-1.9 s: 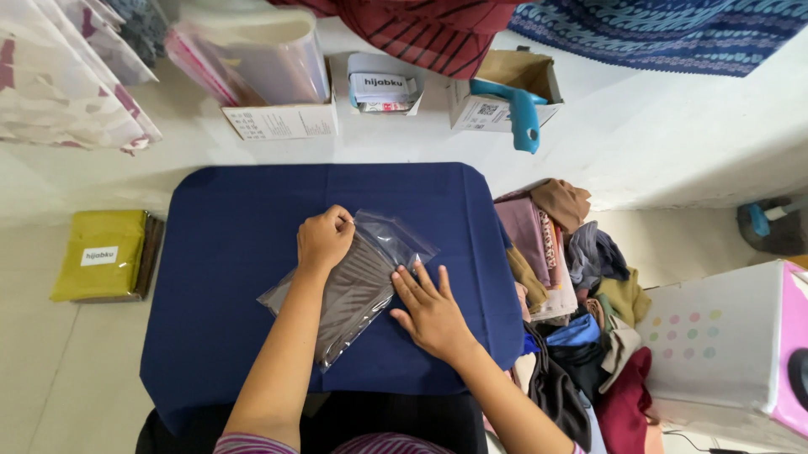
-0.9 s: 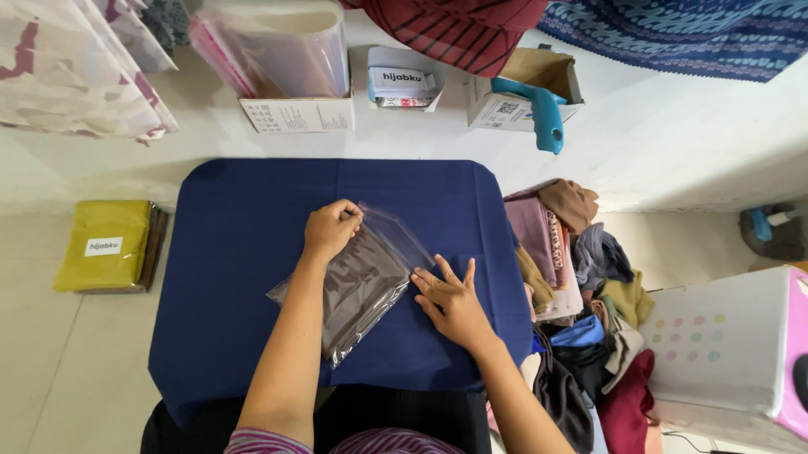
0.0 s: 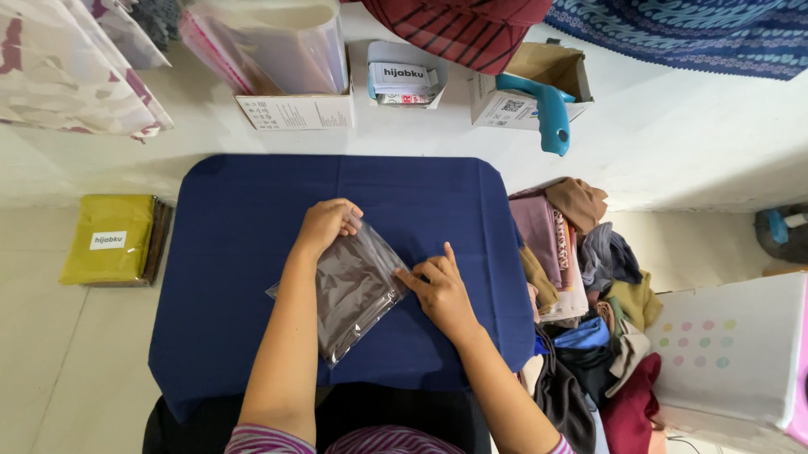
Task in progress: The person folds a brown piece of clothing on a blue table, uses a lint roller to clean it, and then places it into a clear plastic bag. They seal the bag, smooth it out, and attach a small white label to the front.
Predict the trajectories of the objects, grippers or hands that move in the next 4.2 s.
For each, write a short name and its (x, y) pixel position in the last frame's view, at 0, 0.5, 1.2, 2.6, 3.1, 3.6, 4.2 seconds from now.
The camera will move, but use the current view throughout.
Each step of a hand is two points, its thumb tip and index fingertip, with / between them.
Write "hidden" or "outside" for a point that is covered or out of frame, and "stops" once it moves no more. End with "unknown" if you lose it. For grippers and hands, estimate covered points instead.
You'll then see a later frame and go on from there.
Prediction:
brown folded garment in clear plastic bag: (348, 285) (348, 289) (346, 289) (340, 285) (340, 286) (374, 254) (399, 271)
left hand: (350, 214)/(361, 215) (355, 222)/(360, 214) (354, 222)/(356, 214) (365, 277)/(357, 234) (367, 277)/(357, 235) (353, 228)/(363, 243) (367, 254)/(358, 248)
right hand: (412, 276)/(398, 272) (417, 275)/(406, 259) (406, 261)/(390, 238) (353, 291)/(349, 253) (383, 271)/(392, 266) (399, 249)/(409, 238) (357, 332)/(356, 302)

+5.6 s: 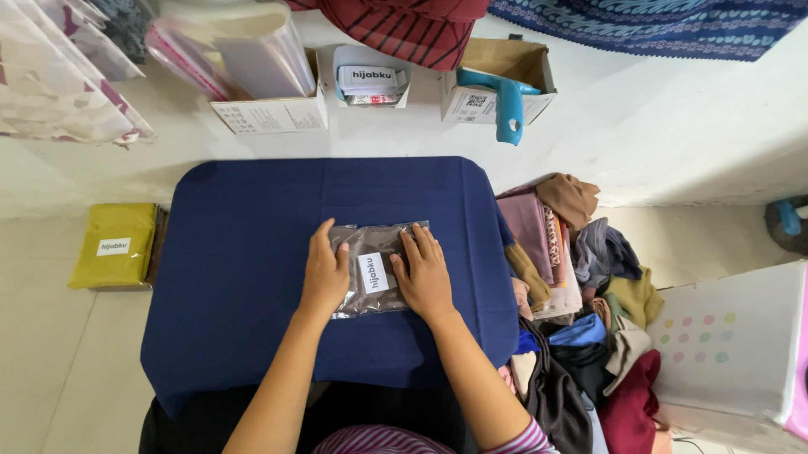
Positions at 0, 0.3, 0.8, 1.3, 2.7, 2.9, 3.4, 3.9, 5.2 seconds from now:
brown folded garment in clear plastic bag: (377, 269) (379, 269) (374, 267) (374, 267) (375, 272) (374, 269) (374, 272) (375, 274) (287, 246)
left hand: (343, 246)/(332, 219) (342, 253)/(322, 226) (378, 267)/(366, 237) (378, 266)/(367, 237) (359, 268)/(351, 237) (358, 267)/(350, 236) (358, 267)/(356, 237) (314, 255)/(308, 242) (231, 254)/(253, 242)
right hand: (393, 257)/(402, 233) (394, 257)/(402, 233) (382, 264)/(382, 231) (382, 264)/(381, 233) (366, 268)/(362, 237) (365, 268)/(363, 237) (383, 264)/(393, 230) (381, 254)/(385, 219) (297, 215)/(300, 193)

